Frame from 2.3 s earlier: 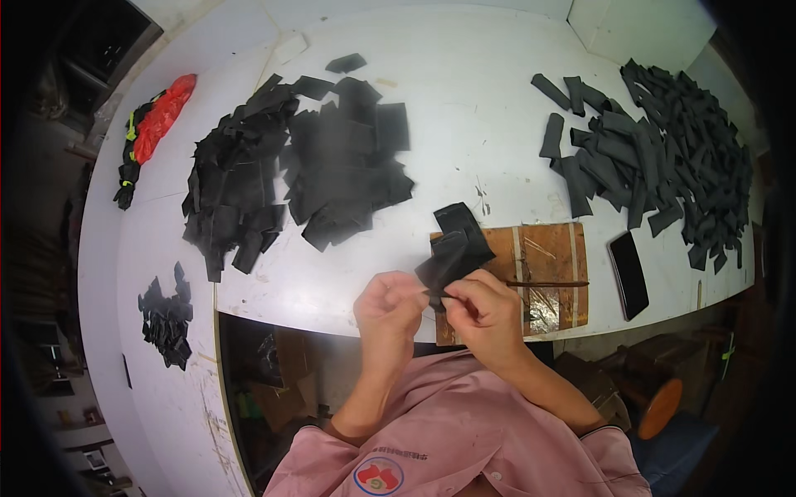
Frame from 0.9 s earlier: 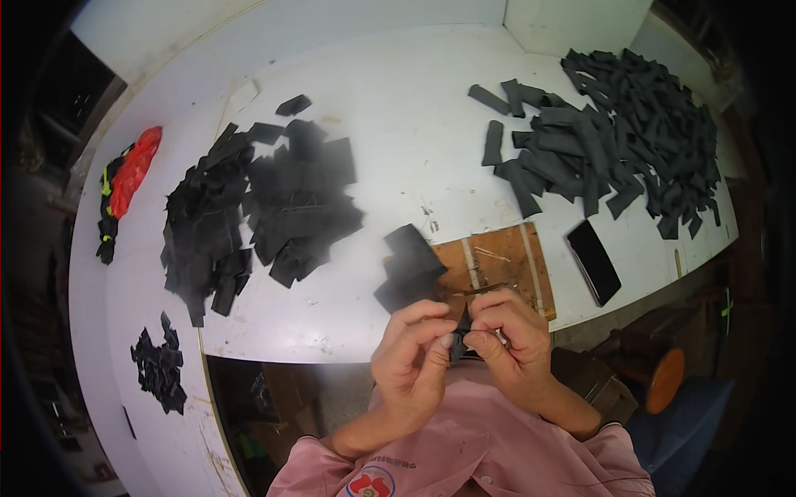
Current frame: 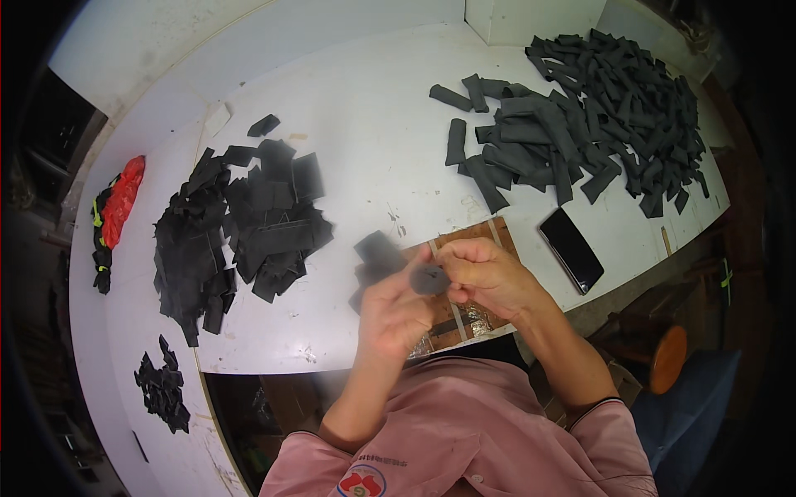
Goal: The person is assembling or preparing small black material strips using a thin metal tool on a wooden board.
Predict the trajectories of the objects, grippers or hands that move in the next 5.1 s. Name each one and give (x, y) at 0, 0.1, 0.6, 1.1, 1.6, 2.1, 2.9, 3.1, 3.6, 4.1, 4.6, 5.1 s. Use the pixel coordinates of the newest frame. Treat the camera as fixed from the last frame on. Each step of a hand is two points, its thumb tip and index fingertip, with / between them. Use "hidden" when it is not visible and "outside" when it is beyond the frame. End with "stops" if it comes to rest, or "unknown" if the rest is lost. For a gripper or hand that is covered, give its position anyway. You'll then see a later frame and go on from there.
black fabric sleeve: (429, 280) (432, 284) (436, 292) (401, 290) (437, 282) (430, 294) (420, 291) (405, 287) hidden hidden hidden hidden
black fabric sleeve: (379, 252) (379, 252) (379, 252) (379, 252) (379, 252) (379, 252) (379, 252) (379, 252) (382, 262) (366, 282) (396, 263) (395, 263)
left hand: (406, 263)/(418, 245) (408, 269)/(423, 251) (416, 282)/(424, 251) (392, 272)/(412, 239) (437, 295)/(432, 275) (458, 298)/(448, 285) (387, 292)/(399, 280) (378, 267)/(377, 251) (360, 245)/(352, 242) (337, 249)/(334, 243) (384, 327)/(369, 309) (374, 319)/(370, 311)
right hand: (438, 260)/(439, 280) (442, 259)/(448, 277) (442, 260)/(450, 278) (422, 261)/(426, 280) (452, 258)/(458, 256) (444, 303)/(453, 294) (428, 309)/(454, 300) (434, 293)/(453, 284) (450, 314)/(449, 327) (366, 312)/(382, 263) (373, 273)/(368, 278) (370, 271)/(368, 281)

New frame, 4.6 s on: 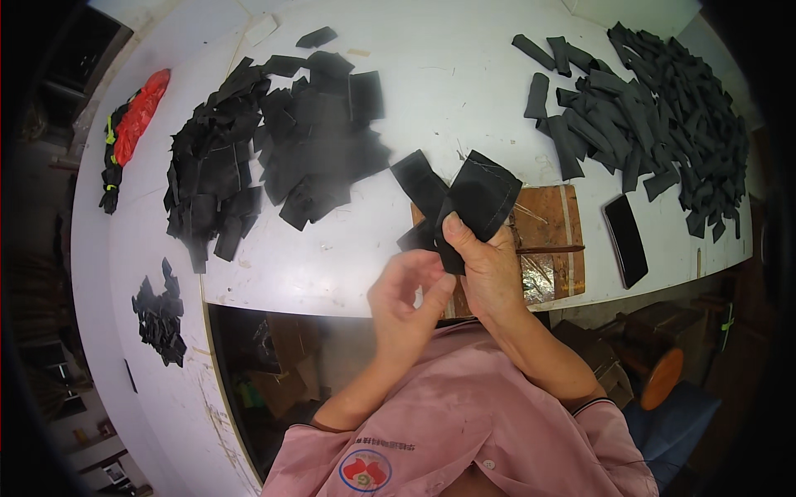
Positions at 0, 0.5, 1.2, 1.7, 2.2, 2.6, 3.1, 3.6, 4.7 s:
black fabric sleeve: (478, 209) (472, 208) (438, 240) (430, 247) (434, 252) (472, 309) (527, 295) (533, 276) (529, 243)
left hand: (448, 281)/(433, 256) (438, 269)/(433, 259) (419, 268)/(415, 266) (407, 269)/(403, 244) (419, 285)/(414, 257) (468, 328)/(462, 278) (527, 288)/(515, 277) (520, 227)/(560, 203) (564, 260)/(560, 246)
right hand: (453, 215)/(442, 220) (447, 212)/(439, 222) (431, 287)/(438, 265) (438, 265)/(437, 253) (441, 275)/(441, 289) (491, 320)/(498, 315) (555, 291)/(565, 288) (570, 233)/(559, 253) (520, 258)/(527, 241)

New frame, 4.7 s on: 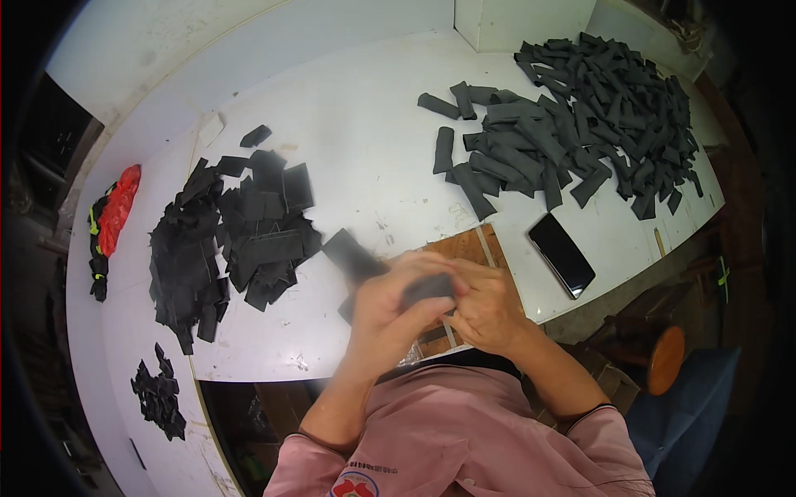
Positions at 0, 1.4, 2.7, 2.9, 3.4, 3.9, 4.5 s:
black fabric sleeve: (428, 292) (521, 110) hidden hidden hidden hidden hidden
black fabric sleeve: (352, 256) (366, 265) (384, 297) (382, 299) (364, 308) (370, 301) (379, 302)
thin pointed rod tool: hidden hidden (447, 291) (446, 291) (429, 301) (386, 293) (392, 292)
left hand: (448, 301)/(446, 289) (345, 259)/(325, 258) (350, 352)/(352, 336) (353, 349)/(354, 335) (350, 344)/(349, 342) (336, 334)/(333, 311) (360, 339)/(352, 323)
right hand: (424, 306)/(428, 290) (476, 183)/(468, 195) (380, 301)/(369, 305) (379, 302)/(368, 305) (378, 346)/(391, 330) (376, 334)/(379, 335) (384, 330)/(382, 340)

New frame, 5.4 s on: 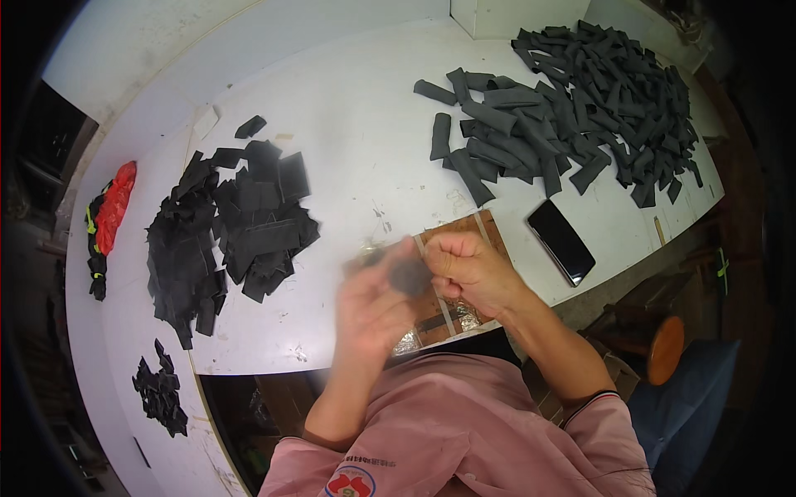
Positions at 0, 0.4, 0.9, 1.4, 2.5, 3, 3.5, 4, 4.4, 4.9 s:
black fabric sleeve: (409, 276) (430, 290) (404, 287) (442, 283) (502, 127) hidden hidden hidden hidden hidden
black fabric sleeve: (359, 289) (359, 289) (359, 289) (359, 289) (359, 289) (384, 277) (402, 319) (423, 335) (408, 331) (382, 288)
left hand: (380, 277)/(401, 245) (423, 291)/(421, 262) (382, 286)/(388, 274) (451, 291)/(446, 275) (374, 265)/(361, 247) (368, 279)/(360, 279) (412, 327)/(402, 315) (386, 322)/(400, 316) (392, 334)/(393, 329) (391, 317)/(387, 310)
right hand: (425, 257)/(430, 275) (422, 270)/(433, 282) (421, 296)/(435, 274) (434, 293)/(438, 286) (458, 181)/(451, 205) (406, 323)/(424, 314) (409, 324)/(414, 309) (430, 319)/(431, 315) (423, 321)/(432, 305) (416, 322)/(416, 313)

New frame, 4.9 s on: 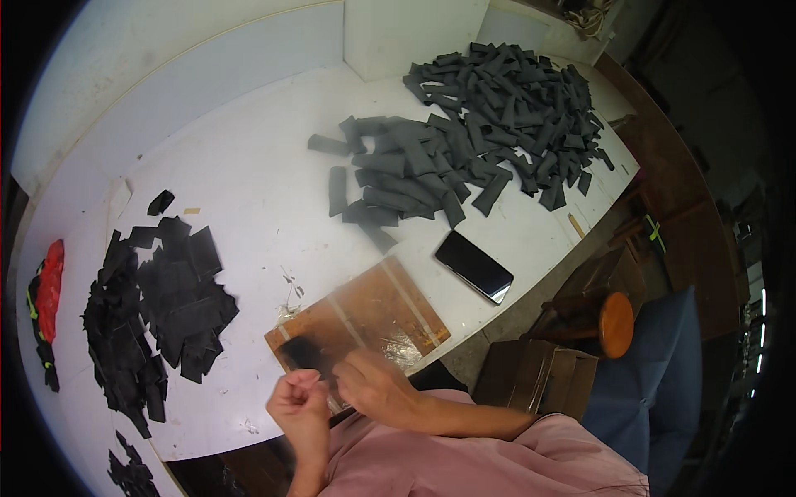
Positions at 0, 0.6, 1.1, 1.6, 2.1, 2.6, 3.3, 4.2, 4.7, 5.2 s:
black fabric sleeve: (305, 357) (320, 386) (316, 407) (308, 366) (322, 368) (321, 357) (326, 356) (308, 344) hidden hidden
black fabric sleeve: (205, 251) (205, 251) (205, 251) (205, 251) (205, 251) (205, 251) (205, 251) (205, 251) (209, 251) (318, 371)
left hand: (321, 382)/(314, 377) (332, 389)/(321, 367) (342, 378)/(343, 364) (306, 352)/(313, 316) (323, 356)/(316, 324) (311, 358)/(297, 322) (360, 359)/(347, 345) (295, 332)/(303, 320) (226, 266)/(224, 263) (296, 385)/(297, 377)
right hand: (346, 382)/(342, 375) (356, 375)/(357, 381) (366, 365)/(372, 364) (344, 324)/(350, 338) (338, 335)/(349, 346) (335, 331)/(344, 344) (354, 360)/(356, 349) (347, 348)/(364, 340) (377, 323)/(375, 344) (319, 392)/(313, 374)

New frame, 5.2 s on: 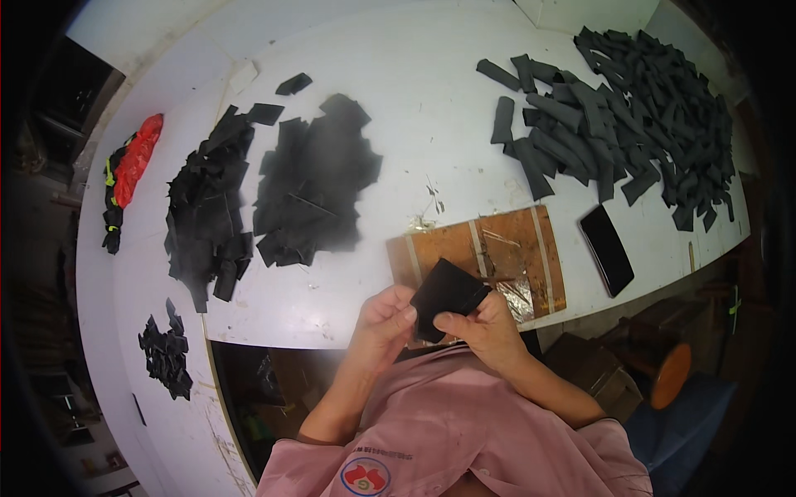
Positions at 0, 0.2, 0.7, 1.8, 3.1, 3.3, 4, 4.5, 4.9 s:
black fabric sleeve: (448, 296) (448, 301) (463, 313) (433, 278) (452, 297) (470, 325) (492, 322) (490, 275) (459, 255)
left hand: (413, 303)/(416, 295) (420, 306)/(417, 294) (431, 313)/(438, 312) (445, 326)/(440, 320) (433, 307)/(435, 290) (452, 336)/(458, 302) (474, 316)/(472, 304) (458, 273)/(491, 238) (433, 250)/(461, 216)
right hand: (439, 319)/(437, 297) (451, 318)/(451, 307) (486, 323)/(480, 304) (457, 325)/(458, 310) (466, 316)/(470, 326) (481, 329)/(483, 334) (501, 316)/(509, 316) (509, 256)/(507, 272) (482, 248)/(482, 266)

